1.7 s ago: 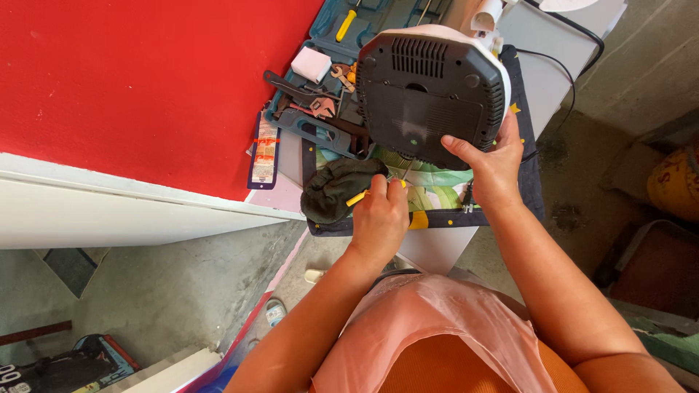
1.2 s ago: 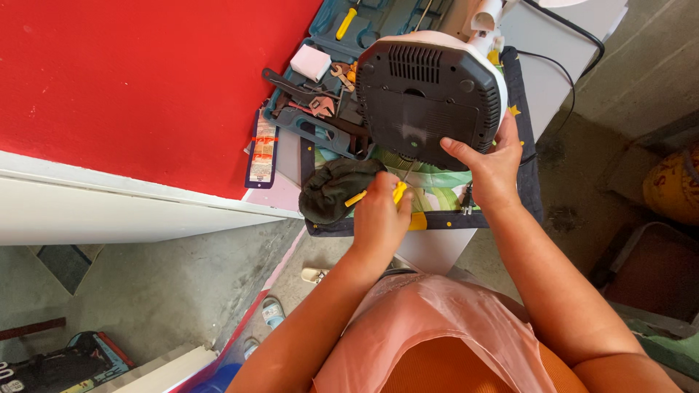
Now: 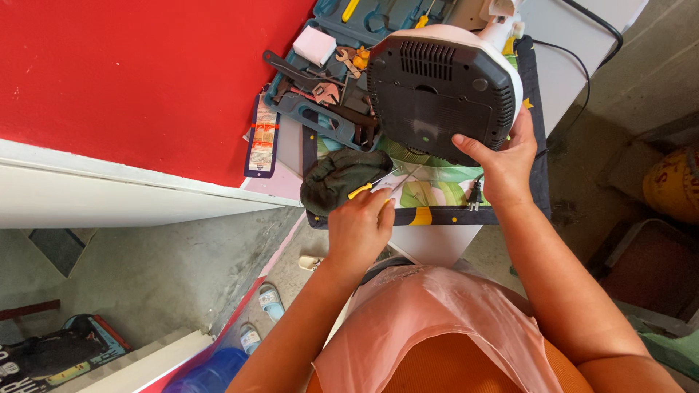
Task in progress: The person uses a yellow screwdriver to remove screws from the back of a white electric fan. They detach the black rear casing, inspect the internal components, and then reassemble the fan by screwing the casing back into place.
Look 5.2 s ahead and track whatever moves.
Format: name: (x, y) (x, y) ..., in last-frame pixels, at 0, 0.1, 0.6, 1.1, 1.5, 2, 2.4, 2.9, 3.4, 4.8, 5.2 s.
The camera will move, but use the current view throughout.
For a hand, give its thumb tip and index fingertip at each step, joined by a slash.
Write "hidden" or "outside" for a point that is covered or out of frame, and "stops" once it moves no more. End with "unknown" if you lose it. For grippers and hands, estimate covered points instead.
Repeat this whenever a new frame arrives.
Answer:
white electric fan with black base plate: (448, 79) (448, 80) (449, 85) (457, 91) (457, 119) (456, 127) (460, 117) (463, 99) (469, 91) (456, 94) (457, 94)
long yellow-handled screwdriver: (394, 190) (379, 190) (351, 129) (347, 134) stops
left hand: (390, 203)/(389, 192) (375, 199)/(371, 188) (351, 141)/(348, 125) (392, 81)/(390, 73) (395, 125)/(388, 117) (388, 124)/(396, 124) (386, 98)/(392, 101) (419, 95)/(415, 78) (455, 126)/(471, 89) (457, 117)/(472, 86) (457, 122)/(471, 93)
right hand: (455, 140)/(491, 101) (456, 140)/(491, 102) (455, 147)/(494, 97) (457, 157)/(498, 100) (469, 169)/(502, 124) (465, 170)/(506, 139) (469, 174)/(518, 126) (460, 166)/(501, 123) (517, 73)/(499, 74) (457, 60)/(470, 53) (459, 57)/(470, 50)

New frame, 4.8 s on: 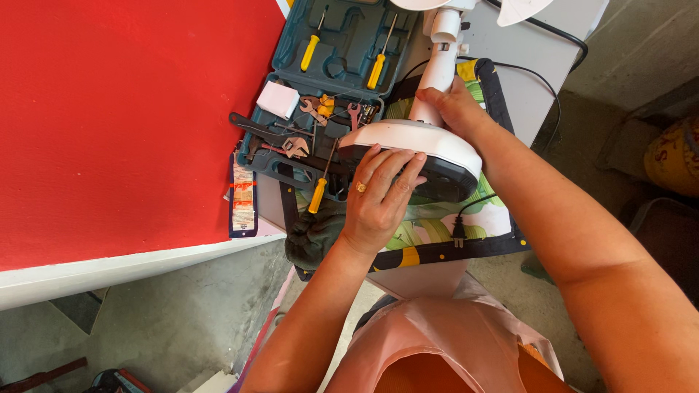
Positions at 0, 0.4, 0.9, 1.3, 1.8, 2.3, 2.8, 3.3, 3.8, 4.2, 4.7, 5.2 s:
white electric fan with black base plate: (421, 136) (421, 137) (420, 134) (420, 142) (416, 137) (412, 136) (402, 135) (397, 134) (398, 134) (393, 130) (403, 125) (407, 123)
long yellow-handled screwdriver: (322, 183) (322, 183) (322, 183) (322, 183) (322, 183) (329, 184) (395, 219) (397, 209) (407, 210) (401, 209) (399, 206) (406, 196)
left hand: (418, 177)/(422, 154) (419, 182)/(424, 160) (419, 185)/(419, 160) (419, 182)/(418, 154) (345, 187)/(330, 169) (327, 209)/(320, 206) (391, 239)/(387, 237) (392, 225)/(386, 221) (396, 211)/(403, 214) (395, 226)/(382, 216) (392, 213)/(386, 209) (396, 205)/(399, 209)
right hand: (420, 93)/(434, 80) (421, 91)/(433, 77) (421, 90)/(430, 81) (457, 107)/(459, 97) (434, 206)/(469, 133) (422, 191)/(461, 135) (415, 192)/(452, 136) (413, 192)/(449, 135) (417, 193)/(445, 139) (413, 185)/(437, 134) (420, 185)/(449, 135) (425, 186)/(455, 135)

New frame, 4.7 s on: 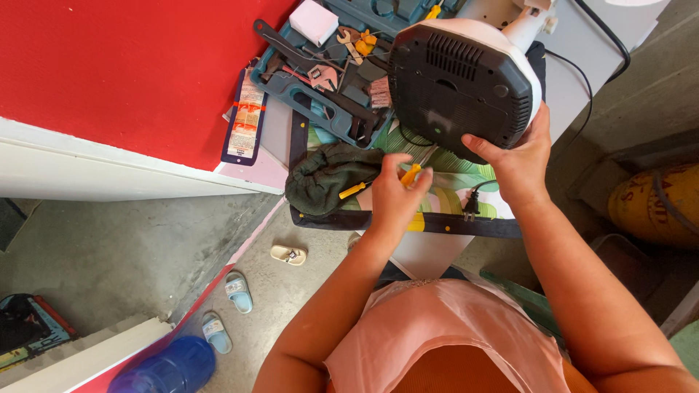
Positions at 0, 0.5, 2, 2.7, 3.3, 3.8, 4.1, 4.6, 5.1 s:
white electric fan with black base plate: (467, 72) (470, 73) (495, 29) (433, 39) (409, 41) (405, 42) (406, 44) (404, 49) (402, 51)
long yellow-handled screwdriver: (414, 171) (422, 163) (459, 158) (438, 166) (379, 162) (371, 158) (378, 157) (384, 161) (374, 165)
left hand: (418, 168)/(411, 165) (422, 164)/(421, 169) (418, 146)/(405, 163) (423, 152)/(419, 143) (399, 140)/(393, 127) (395, 143)/(386, 128) (400, 148)/(390, 137) (397, 144)/(399, 147) (390, 150)/(386, 150)
right hand: (464, 140)/(510, 94) (467, 143)/(514, 97) (525, 20)/(486, 16) (512, 61)/(498, 42) (403, 101)/(461, 41) (413, 92)/(455, 34) (411, 88)/(458, 33) (406, 104)/(453, 45) (402, 104)/(450, 45)

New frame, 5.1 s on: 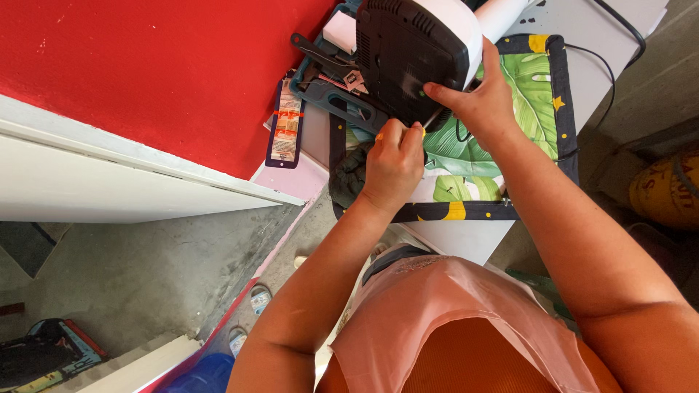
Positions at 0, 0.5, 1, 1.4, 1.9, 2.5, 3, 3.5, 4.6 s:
white electric fan with black base plate: (426, 46) (424, 52) (425, 47) (423, 50) (425, 48) (426, 54) (433, 49) (441, 60) (487, 81)
long yellow-handled screwdriver: (423, 130) (419, 139) (420, 130) (415, 136) (415, 132) (415, 133) (375, 165) (376, 133) (392, 99)
left hand: (421, 134)/(417, 134) (424, 123)/(415, 125) (415, 125)/(410, 126) (426, 138)/(412, 119) (412, 107)/(412, 131) (430, 121)/(411, 121) (384, 166)/(379, 165) (357, 121)/(371, 118) (380, 75)/(395, 80)
right hand: (428, 93)/(470, 37) (426, 94)/(466, 39) (427, 91)/(475, 37) (427, 93)/(474, 40) (429, 91)/(476, 37) (429, 91)/(475, 36) (508, 28)/(495, 54) (501, 0)/(494, 8) outside

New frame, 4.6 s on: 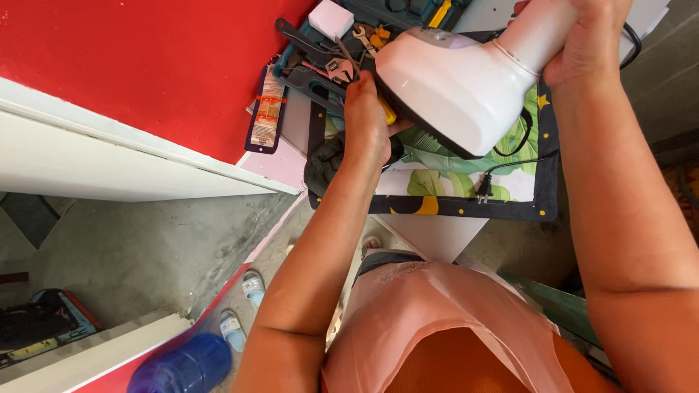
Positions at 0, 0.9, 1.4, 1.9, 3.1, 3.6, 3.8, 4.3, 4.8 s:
white electric fan with black base plate: (470, 82) (438, 45) (425, 36) (431, 40) (422, 42) (418, 43) (415, 43) (419, 44) (422, 45)
long yellow-handled screwdriver: (377, 96) (372, 83) (381, 95) (400, 144) (405, 138) (405, 130) (405, 131) (404, 129) (412, 141)
left hand: (364, 72)/(381, 77) (366, 62)/(376, 65) (384, 117)/(385, 114) (405, 151)/(402, 144) (405, 131)/(416, 143) (411, 139)/(403, 124) (413, 138)/(410, 141) (410, 139)/(403, 129) (419, 142)/(416, 143)
right hand: outside outside/(477, 9) (477, 40)/(487, 18) (484, 8)/(502, 21) (432, 85)/(473, 15) (431, 84)/(469, 16) (431, 87)/(468, 18) (432, 86)/(468, 20) (437, 87)/(476, 23)

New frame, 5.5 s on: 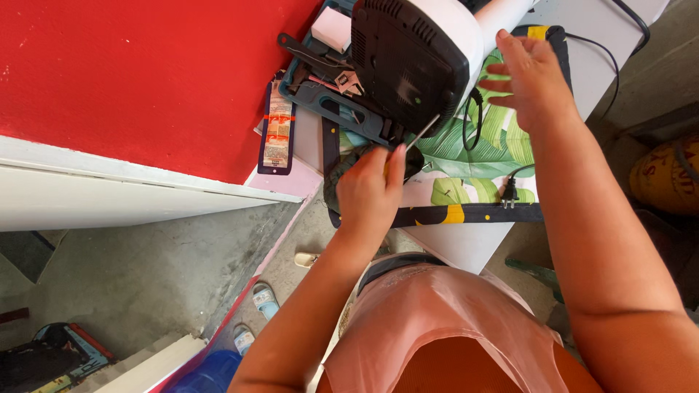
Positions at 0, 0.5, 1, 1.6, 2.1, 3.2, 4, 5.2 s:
white electric fan with black base plate: (428, 52) (429, 58) (475, 60) (514, 87) (520, 86) (522, 79) (511, 63) (505, 62)
long yellow-handled screwdriver: (402, 153) (439, 161) (447, 149) (447, 149) (447, 149) (447, 149) (447, 149) hidden
left hand: (401, 154)/(393, 159) (431, 151)/(428, 149) (365, 25)/(422, 61) (470, 96)/(459, 97) (469, 102)/(459, 104) (470, 98)/(427, 85) (469, 46)/(434, 33) (535, 80)/(451, 47)
right hand: (504, 37)/(501, 44) (464, 27)/(460, 33) (521, 5)/outside (567, 23)/(559, 14) (573, 29)/(563, 21) (572, 16)/(554, 21) (546, 4)/(548, 7) (551, 26)/(568, 37)

